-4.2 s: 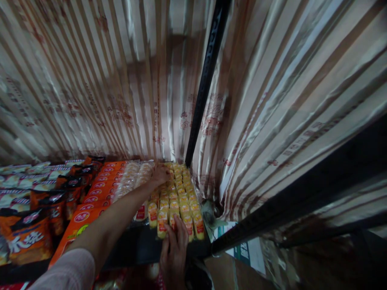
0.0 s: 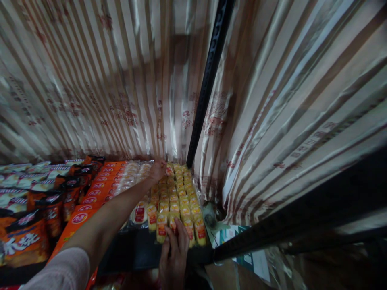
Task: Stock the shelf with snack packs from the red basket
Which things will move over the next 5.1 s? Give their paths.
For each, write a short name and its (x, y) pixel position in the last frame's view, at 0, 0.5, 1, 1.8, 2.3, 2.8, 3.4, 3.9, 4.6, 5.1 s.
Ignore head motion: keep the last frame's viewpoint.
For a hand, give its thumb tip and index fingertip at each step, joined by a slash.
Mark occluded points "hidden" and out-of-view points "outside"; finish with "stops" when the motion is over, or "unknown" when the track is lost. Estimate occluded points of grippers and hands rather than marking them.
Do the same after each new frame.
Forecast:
small yellow snack pack with red label: (169, 171) (168, 169) (162, 161) (176, 196) (177, 163) (171, 164) (170, 167) (170, 169) stops
left hand: (164, 165)/(166, 166) (162, 163)/(164, 163) (157, 162)/(158, 154) (169, 201)/(168, 193) (163, 186)/(167, 176) (166, 183)/(171, 176) (166, 182)/(170, 176) (166, 181)/(170, 176) (165, 178)/(168, 171) (167, 174)/(169, 170)
right hand: (170, 238)/(165, 226) (170, 239)/(165, 226) (170, 239)/(165, 227) (179, 200)/(186, 190) (178, 162)/(177, 157) (174, 164)/(172, 156) (174, 165)/(169, 161) (172, 170)/(171, 168) (186, 187)/(189, 179) (192, 230)/(195, 217)

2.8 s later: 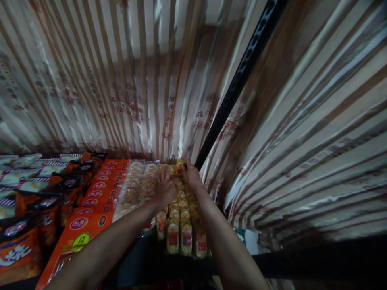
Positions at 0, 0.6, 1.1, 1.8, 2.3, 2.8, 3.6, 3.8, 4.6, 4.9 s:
left hand: (175, 187)/(179, 179) (175, 186)/(179, 180) (174, 185)/(179, 180) (173, 181)/(176, 174) (177, 178)/(178, 173) (164, 178)/(167, 171) (167, 171)/(170, 172) (167, 174)/(170, 173) (166, 173)/(169, 175) (168, 173)/(170, 171)
right hand: (183, 167)/(182, 158) (183, 168)/(178, 163) (181, 173)/(179, 171) (203, 196)/(204, 186) (210, 244)/(213, 229) (212, 242)/(214, 228) (210, 239)/(212, 225) stops

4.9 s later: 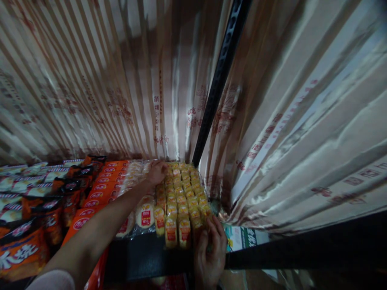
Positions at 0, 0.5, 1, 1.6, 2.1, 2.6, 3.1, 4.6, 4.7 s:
left hand: (166, 170)/(167, 168) (166, 168)/(170, 167) (166, 164)/(169, 165) (166, 163)/(168, 164) (169, 173)/(170, 174) (168, 175)/(171, 176) (168, 183)/(173, 177) unknown
right hand: (205, 233)/(207, 219) (206, 232)/(207, 219) (204, 234)/(206, 220) (203, 233)/(204, 220) (202, 234)/(203, 221) (202, 234)/(202, 220) (202, 235)/(202, 223) (182, 255)/(176, 243) (182, 256)/(176, 243)

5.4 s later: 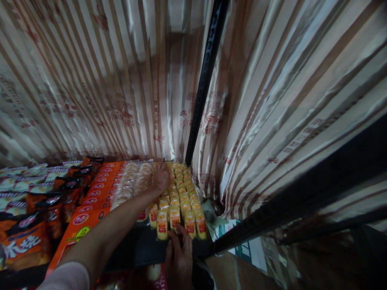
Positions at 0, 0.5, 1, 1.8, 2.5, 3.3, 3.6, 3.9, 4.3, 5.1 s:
right hand: (173, 241)/(168, 231) (173, 241)/(168, 231) (173, 240)/(167, 231) (171, 240)/(167, 229) (168, 242)/(170, 223) (193, 234)/(204, 217) (192, 229)/(202, 213) (191, 228)/(200, 211) (189, 226)/(201, 210) (193, 224)/(200, 209)

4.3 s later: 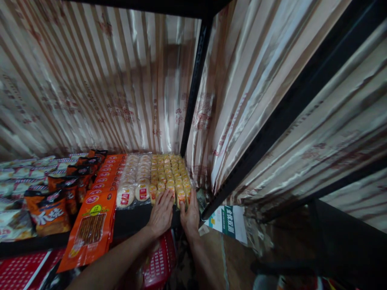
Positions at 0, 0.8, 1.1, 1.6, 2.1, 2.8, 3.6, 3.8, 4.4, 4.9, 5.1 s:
left hand: (170, 210)/(176, 198) (178, 213)/(185, 201) (178, 213)/(185, 201) (157, 226)/(164, 211) (155, 222)/(161, 207) (158, 222)/(163, 206) (153, 219)/(160, 206) (149, 212)/(153, 199) (150, 206)/(154, 193) (151, 210)/(156, 196) (152, 218)/(159, 203)
right hand: (183, 201)/(192, 189) (187, 200)/(192, 190) (186, 200)/(193, 190) (182, 214)/(183, 200) (167, 218)/(162, 204) stops

